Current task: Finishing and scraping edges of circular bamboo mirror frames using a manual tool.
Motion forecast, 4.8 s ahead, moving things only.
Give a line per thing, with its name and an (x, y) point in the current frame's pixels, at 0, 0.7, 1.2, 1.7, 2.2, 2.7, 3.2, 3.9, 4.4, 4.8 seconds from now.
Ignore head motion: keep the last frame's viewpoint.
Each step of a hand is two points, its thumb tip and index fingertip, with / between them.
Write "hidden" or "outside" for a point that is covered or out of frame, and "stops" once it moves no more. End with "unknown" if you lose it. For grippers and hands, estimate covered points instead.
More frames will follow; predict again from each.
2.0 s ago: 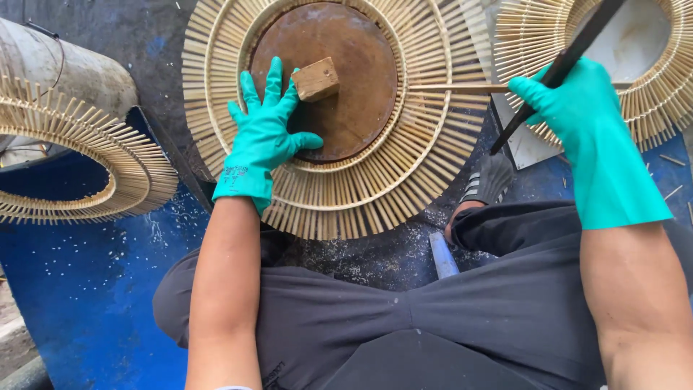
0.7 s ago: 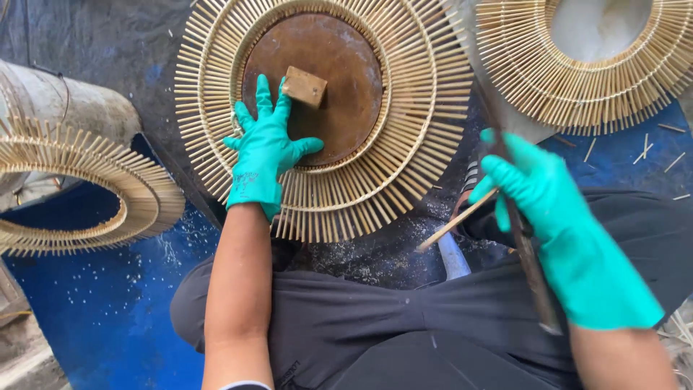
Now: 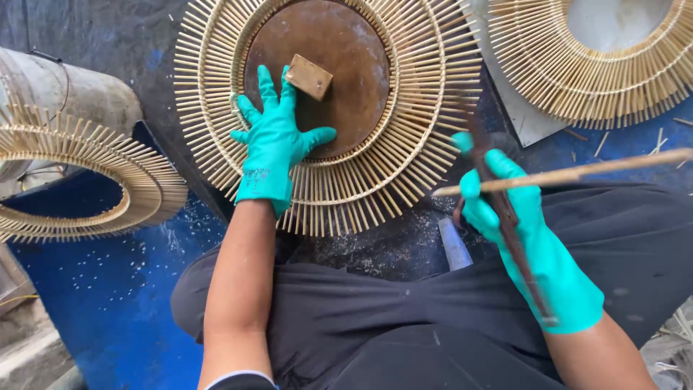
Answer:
round brown turntable with wooden centre block: (316, 79) (313, 65) (315, 71) (316, 70) (314, 65) (312, 69) (315, 74) (313, 67) stops
long dark metal blade tool: (500, 200) (583, 64) (530, 81) (512, 199) (488, 212) (544, 112) (523, 91) (491, 194) (525, 170) (560, 78)
thin flat bamboo stick: (563, 174) (528, 74) (493, 88) (465, 191) (461, 209) (497, 108) (496, 88) (482, 180) (494, 180) (528, 67)
right hand: (508, 156)/(480, 136) (536, 71)/(577, 38) (495, 91)/(537, 45) (502, 162)/(509, 137) (481, 174)/(472, 156) (514, 118)/(549, 70) (499, 94)/(556, 41) (496, 167)/(485, 143) (523, 155)/(536, 116) (540, 67)/(604, 8)

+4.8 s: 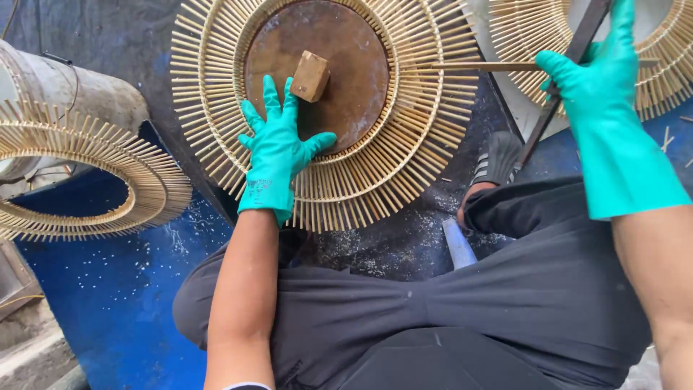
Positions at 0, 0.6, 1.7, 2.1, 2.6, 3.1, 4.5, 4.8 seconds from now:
large round bamboo spoke frame: (322, 76) (321, 75) (318, 78) (314, 78) (315, 79) (305, 79) (261, 154) (261, 154)
round brown turntable with wooden centre block: (316, 77) (315, 75) (313, 79) (309, 79) (309, 79) (300, 77) (252, 148) (252, 148)
long dark metal blade tool: (565, 76) (546, 104) (514, 193) (567, 70) (532, 69) (489, 198) (532, 164) (519, 55)
thin flat bamboo stick: (531, 66) (508, 99) (518, 220) (523, 59) (501, 68) (475, 188) (458, 124) (438, 108)
left hand: (335, 144)/(292, 81) (335, 143)/(293, 80) (328, 142)/(294, 81) (334, 142)/(288, 85) (335, 145)/(290, 89) (331, 138)/(285, 84) (383, 154)/(376, 124) (303, 171)/(308, 148)
right hand: (544, 66)/(608, 3) (537, 83)/(549, 44) (516, 167)/(510, 139) (543, 65)/outside (510, 74)/(555, 5) (482, 173)/(467, 165) (515, 91)/(522, 62) (453, 105)/(473, 21)

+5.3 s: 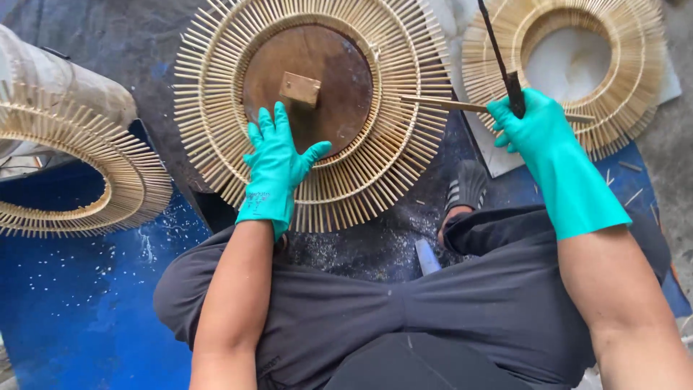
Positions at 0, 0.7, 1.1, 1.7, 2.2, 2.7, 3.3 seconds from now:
long dark metal blade tool: (511, 85) (480, 102) (495, 100) (477, 100) (495, 90) (477, 92) (483, 88)
thin flat bamboo stick: (489, 109) (461, 119) (475, 118) (459, 118) (470, 106) (458, 110) (460, 105)
left hand: (333, 151)/(278, 102) (336, 153)/(290, 102) (314, 151)/(287, 103) (333, 149)/(282, 99) (316, 157)/(279, 109) (328, 155)/(280, 104) (314, 154)/(275, 108)
right hand: (489, 108)/(497, 112) (462, 116)/(470, 123) (475, 117)/(480, 120) (460, 114)/(468, 120) (470, 105)/(478, 108) (458, 107)/(466, 111) (462, 100)/(469, 104)

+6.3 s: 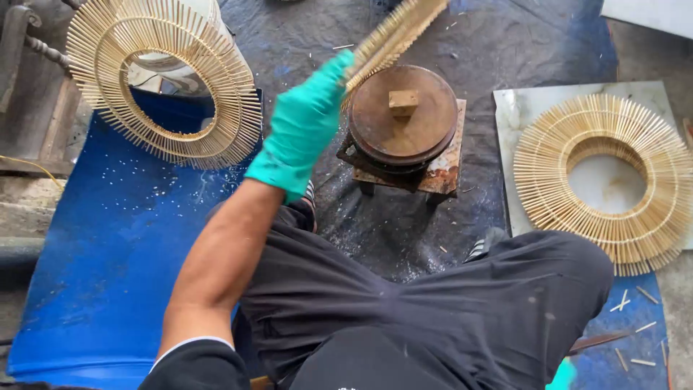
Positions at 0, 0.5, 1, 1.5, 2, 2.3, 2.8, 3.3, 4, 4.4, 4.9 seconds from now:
large round bamboo spoke frame: (392, 38) (365, 48) (373, 104) (384, 111) (379, 118) (382, 119) (387, 110) (386, 113) (377, 108) (375, 112) (377, 116)
round brown turntable with wooden centre block: (403, 110) (403, 110) (403, 110) (403, 110) (403, 110) (403, 110) (380, 114) (378, 125) (371, 115) (374, 119) (379, 124)
long dark metal blade tool: hidden (639, 219) (506, 148) (511, 136) (504, 137) (503, 139) (503, 138) (500, 136) (517, 117) (435, 103) (418, 131)
left hand: (341, 87)/(350, 58) (213, 44)/(197, 18) (283, 138)/(283, 132) (292, 157)/(294, 151) (301, 167)/(303, 163) (324, 164)/(288, 145) (383, 158)/(358, 104) (412, 100)/(406, 63) (366, 128)/(336, 95) (349, 145)/(328, 91) (344, 140)/(335, 93)

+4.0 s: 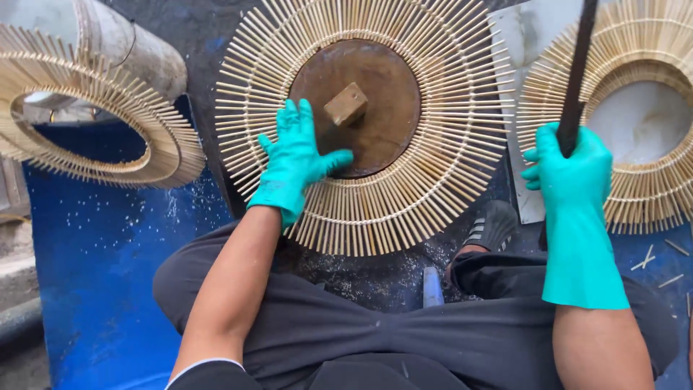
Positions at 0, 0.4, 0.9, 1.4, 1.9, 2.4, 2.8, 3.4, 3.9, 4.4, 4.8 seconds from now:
round brown turntable with wooden centre block: (353, 108) (358, 112) (366, 114) (355, 105) (351, 105) (354, 91) (357, 95) (355, 92) (354, 91) (373, 97) (360, 91)
long dark metal blade tool: (571, 117) (445, 110) (421, 142) (544, 93) (583, 111) (536, 131) (527, 135) (578, 244) (450, 172) (459, 176) (462, 203)
left hand: (349, 147)/(299, 100) (329, 169)/(287, 94) (322, 158)/(298, 91) (320, 166)/(297, 106) (326, 176)/(304, 102) (382, 171)/(328, 104) (376, 175)/(330, 107) (377, 169)/(329, 113) (374, 178)/(324, 122) (349, 181)/(334, 112) (371, 173)/(322, 121)
right hand: (538, 130)/(540, 137) (432, 124)/(443, 102) (416, 157)/(429, 133) (515, 101)/(522, 97) (553, 106)/(554, 105) (500, 135)/(508, 139) (492, 145)/(501, 146) (589, 219)/(577, 197) (443, 191)/(455, 155) (448, 194)/(457, 162) (458, 207)/(470, 172)

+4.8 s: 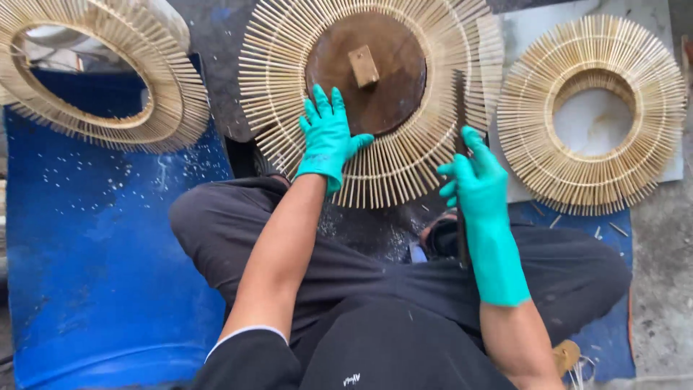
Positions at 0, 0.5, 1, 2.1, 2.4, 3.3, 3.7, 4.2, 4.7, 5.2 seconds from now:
long dark metal blade tool: (460, 163) (490, 211) (483, 213) (485, 205) (483, 210) (491, 204) (484, 203) (493, 201) (489, 199) (489, 208)
left hand: (375, 142)/(334, 90) (399, 136)/(347, 86) (396, 140)/(348, 84) (399, 135)/(348, 86) (396, 139)/(349, 86) (393, 143)/(354, 83) (398, 129)/(351, 86) (394, 134)/(354, 84) (390, 139)/(358, 83) (398, 132)/(355, 86)
right hand: (458, 164)/(467, 136) (512, 192)/(507, 180) (492, 192)/(492, 177) (489, 187)/(490, 176) (487, 188)/(492, 175) (491, 185)/(495, 173) (484, 185)/(486, 172) (491, 183)/(496, 170) (497, 182)/(503, 168) (487, 186)/(490, 174)

